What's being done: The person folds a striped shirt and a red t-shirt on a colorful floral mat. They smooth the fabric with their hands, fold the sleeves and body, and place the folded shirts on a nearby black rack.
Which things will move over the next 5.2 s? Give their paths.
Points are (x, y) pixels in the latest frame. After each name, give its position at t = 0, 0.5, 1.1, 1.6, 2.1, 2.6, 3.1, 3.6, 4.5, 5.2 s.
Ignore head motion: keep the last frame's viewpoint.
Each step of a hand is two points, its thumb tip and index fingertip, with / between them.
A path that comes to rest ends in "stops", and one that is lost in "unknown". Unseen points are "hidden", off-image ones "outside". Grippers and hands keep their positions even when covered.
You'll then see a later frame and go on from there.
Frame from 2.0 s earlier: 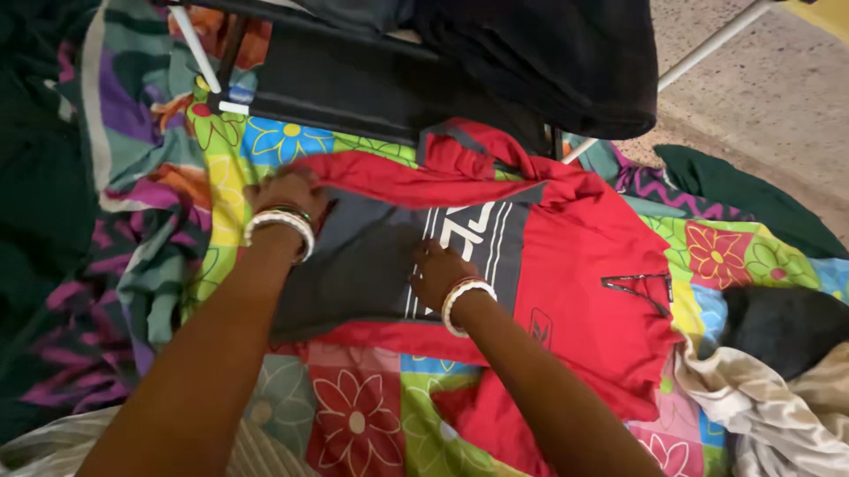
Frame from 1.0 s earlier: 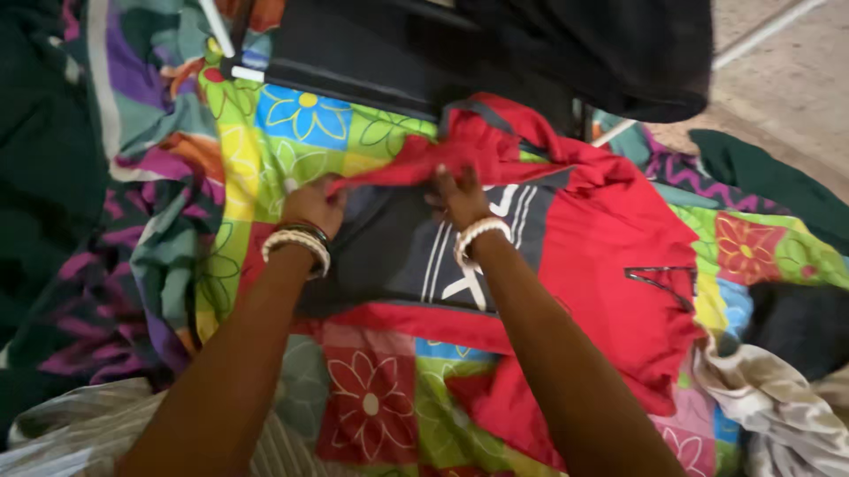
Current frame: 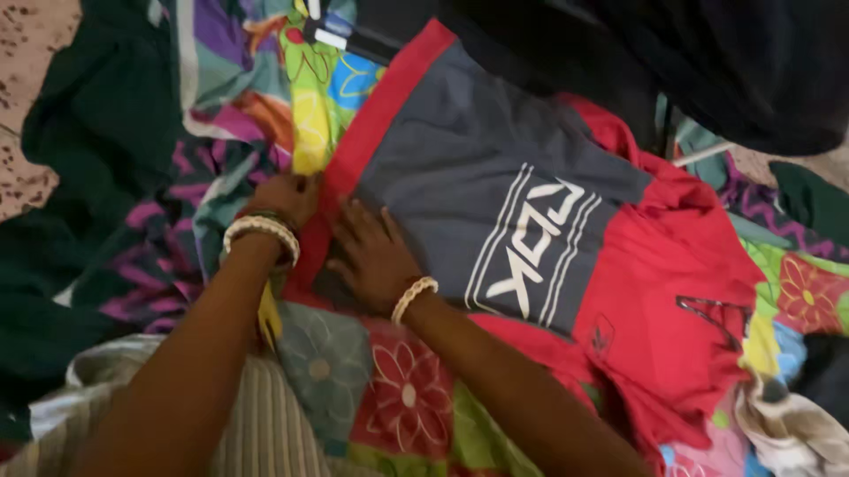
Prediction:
red and grey sweatshirt: (531, 245) (537, 253) (544, 259) (540, 243) (533, 238) (543, 240) (538, 246) (544, 221) (558, 216) (554, 217)
left hand: (322, 172)/(310, 185) (315, 190)/(298, 189) (411, 336)/(426, 298) (422, 322)/(438, 291) (331, 244)/(323, 237) (389, 229)/(392, 217) (311, 205)/(315, 196) (347, 149)/(353, 140) (369, 153)/(373, 118) (460, 247)/(482, 213)
right hand: (331, 265)/(332, 215) (474, 330)/(463, 293) (485, 320)/(479, 310) (535, 340)/(527, 325) (630, 379)/(624, 371) (661, 364)/(625, 340) (696, 408)/(655, 382) (704, 331)/(685, 318) (682, 279)/(688, 255) (531, 272)/(555, 231)

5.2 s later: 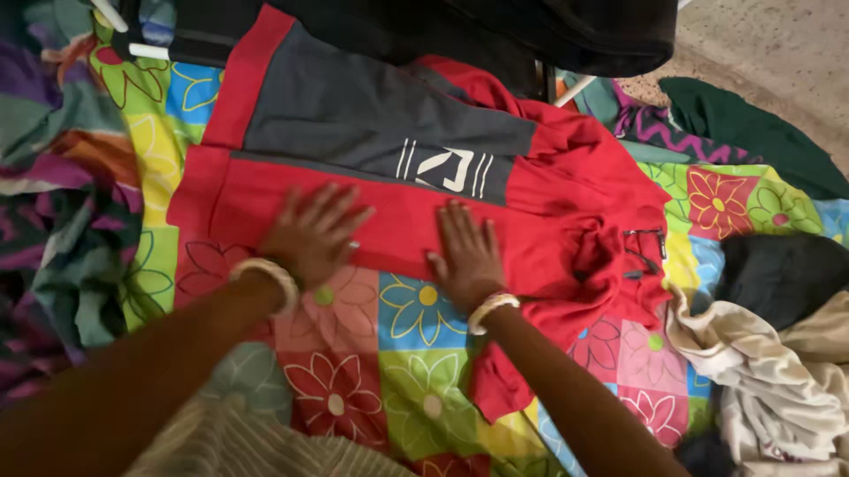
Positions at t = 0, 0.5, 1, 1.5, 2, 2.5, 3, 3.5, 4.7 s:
left hand: (351, 245)/(364, 204) (293, 226)/(297, 184) (370, 285)/(390, 247) (395, 288)/(411, 245) (515, 314)/(514, 264) (487, 264)/(480, 229) (445, 270)/(435, 244) (378, 198)/(366, 185) (293, 209)/(284, 184)
right hand: (429, 253)/(443, 206) (472, 257)/(489, 214) (498, 266)/(511, 225) (557, 333)/(539, 300) (582, 259)/(591, 255) (534, 257)/(537, 233) (550, 285)/(534, 261) (571, 282)/(558, 257) (485, 262)/(464, 252)

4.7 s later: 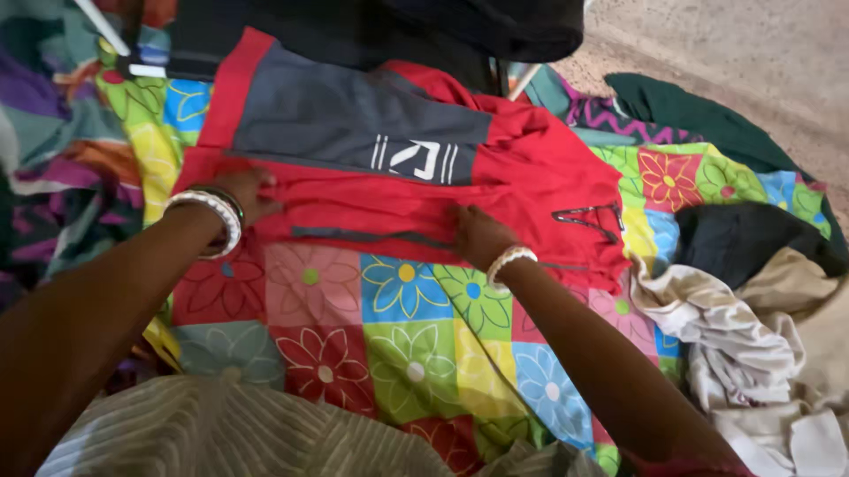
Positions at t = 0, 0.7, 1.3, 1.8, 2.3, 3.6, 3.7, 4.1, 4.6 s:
red and grey sweatshirt: (405, 179) (399, 174) (405, 174) (410, 166) (403, 153) (412, 166) (420, 165) (422, 163) (424, 157)
left hand: (281, 205)/(272, 184) (252, 173)/(240, 164) (261, 197)/(249, 147) (400, 252)/(416, 221) (444, 252)/(459, 221) (444, 259)/(455, 221) (447, 256)/(456, 220) (452, 223)/(462, 189) (440, 215)/(445, 176)
right hand: (458, 242)/(438, 234) (461, 258)/(443, 228) (463, 239)/(464, 210) (530, 225)/(533, 197) (497, 173)/(502, 168) (579, 247)/(585, 242) (583, 237)/(606, 217) (468, 234)/(482, 194) (446, 217)/(457, 175)

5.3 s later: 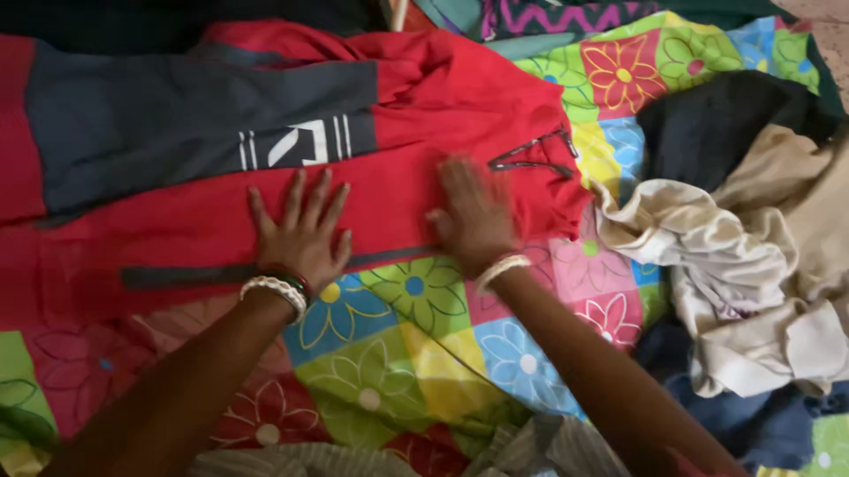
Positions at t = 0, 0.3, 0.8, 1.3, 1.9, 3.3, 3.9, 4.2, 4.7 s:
red and grey sweatshirt: (299, 170) (305, 167) (300, 163) (296, 164) (313, 172) (310, 172) (317, 196) stops
left hand: (345, 231)/(342, 181) (338, 231)/(337, 183) (340, 228)/(339, 180) (339, 236)/(338, 185) (340, 239)/(335, 191) (192, 245)/(191, 203) (134, 113)/(118, 58) (141, 94)/(147, 67) (109, 69)/(94, 58)
right hand: (432, 218)/(443, 166) (405, 253)/(404, 197) (501, 220)/(521, 176) (410, 216)/(410, 166) (355, 228)/(350, 177) (383, 183)/(377, 153) (381, 122)/(377, 107) (384, 80)/(388, 81) (378, 81)/(386, 77)

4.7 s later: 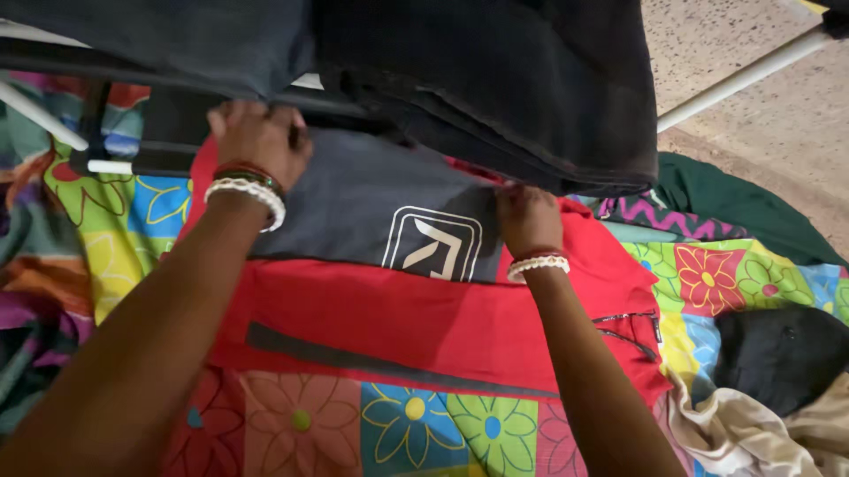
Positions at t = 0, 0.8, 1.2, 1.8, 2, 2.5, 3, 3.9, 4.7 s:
red and grey sweatshirt: (424, 278) (420, 285) (415, 288) (413, 288) (420, 283) (426, 293) (427, 292) (410, 282) (406, 298)
left hand: (303, 140)/(295, 130) (227, 208)/(229, 196) (183, 232)/(188, 206) (275, 270)/(288, 229) (323, 285)/(332, 241) (377, 281)/(373, 245) (403, 256)/(387, 219) (459, 347)/(452, 335) (500, 367)/(496, 344)
right hand: (500, 194)/(507, 193) (503, 282)/(504, 272) (501, 299)/(493, 289) (396, 297)/(396, 255) (395, 301)/(398, 254) (449, 202)/(466, 167) (473, 207)/(479, 199) (558, 287)/(559, 271) (614, 304)/(615, 302)

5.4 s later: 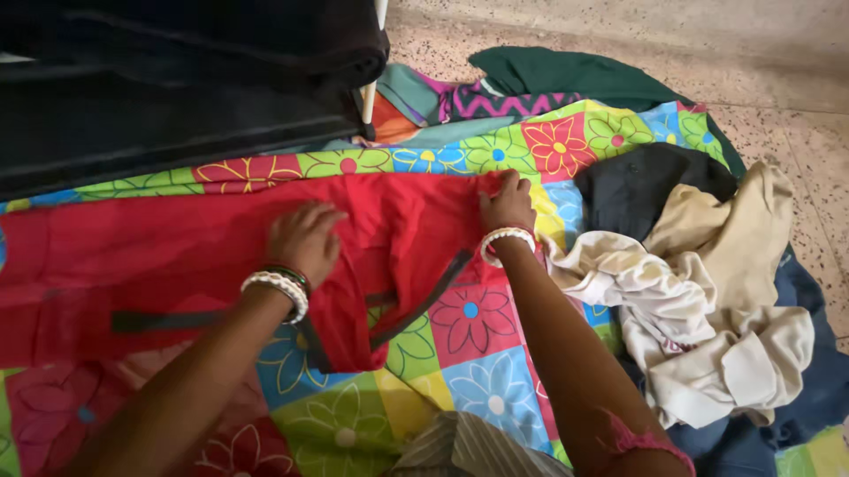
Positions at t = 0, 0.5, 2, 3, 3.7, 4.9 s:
left hand: (334, 237)/(341, 215) (348, 235)/(350, 202) stops
right hand: (482, 195)/(503, 180) (506, 162)/(511, 170) (519, 131)/(518, 131) (503, 141)/(494, 140) (494, 179)/(504, 178) (493, 163)/(483, 155)

